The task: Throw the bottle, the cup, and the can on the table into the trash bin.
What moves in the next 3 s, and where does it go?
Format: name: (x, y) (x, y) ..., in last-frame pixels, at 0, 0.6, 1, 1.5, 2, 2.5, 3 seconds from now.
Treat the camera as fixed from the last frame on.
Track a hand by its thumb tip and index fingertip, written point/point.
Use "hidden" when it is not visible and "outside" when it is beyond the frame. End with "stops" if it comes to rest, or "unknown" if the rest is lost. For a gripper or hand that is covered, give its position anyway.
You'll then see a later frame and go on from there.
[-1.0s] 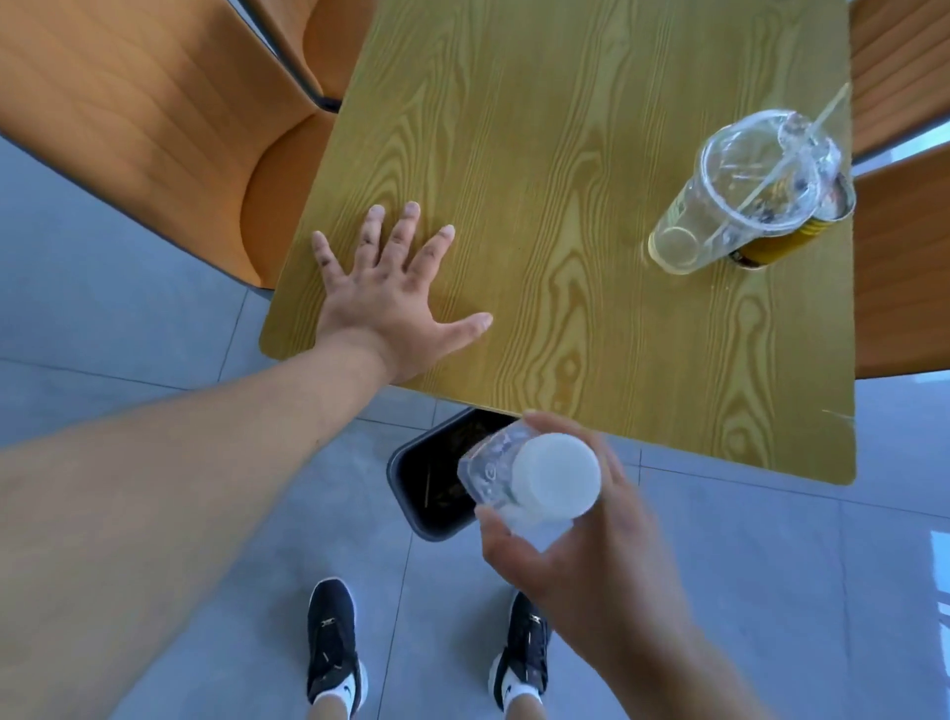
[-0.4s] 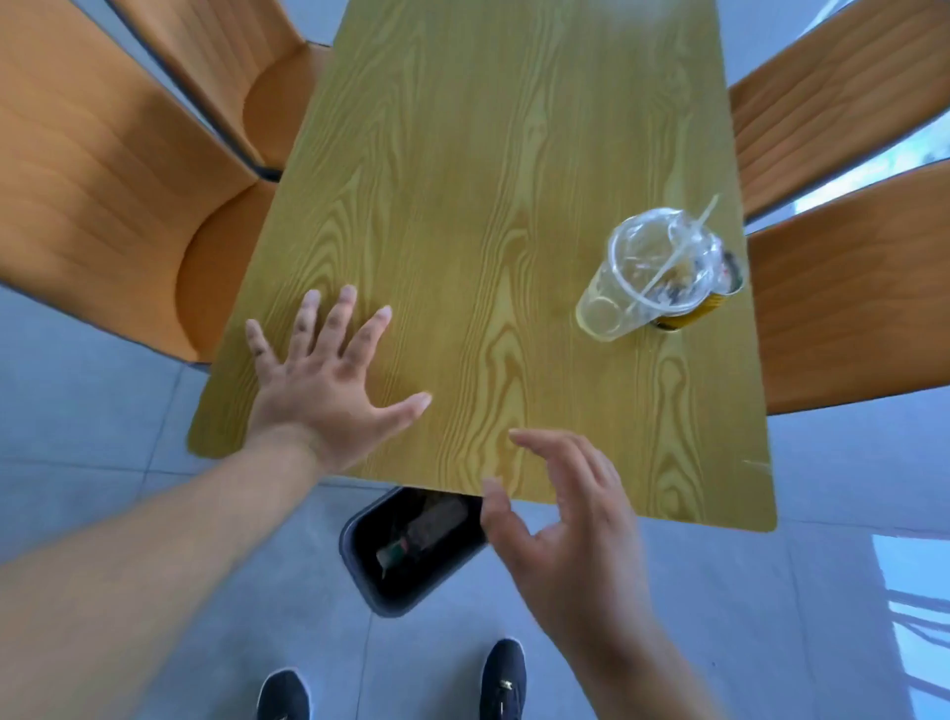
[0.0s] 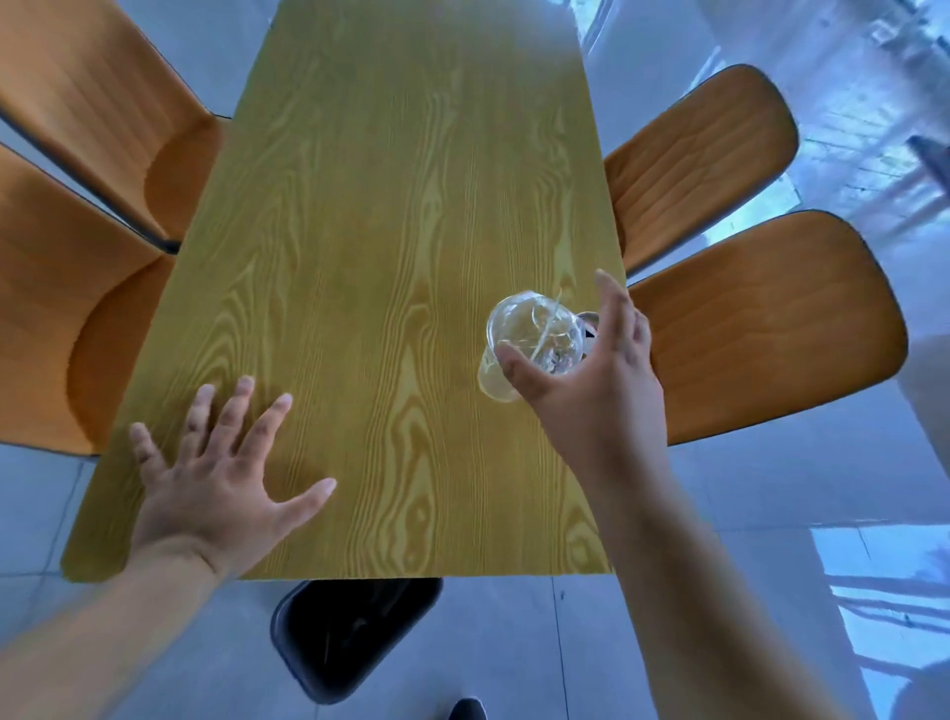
clear plastic cup with lid and straw: (527, 344) (462, 456) (386, 543) (324, 614) stops
yellow drink can: (588, 330) (588, 330) (588, 330) (588, 330) (588, 330) (542, 374) (395, 622)
right hand: (502, 350)/(604, 275) (419, 508)/(482, 419) unknown

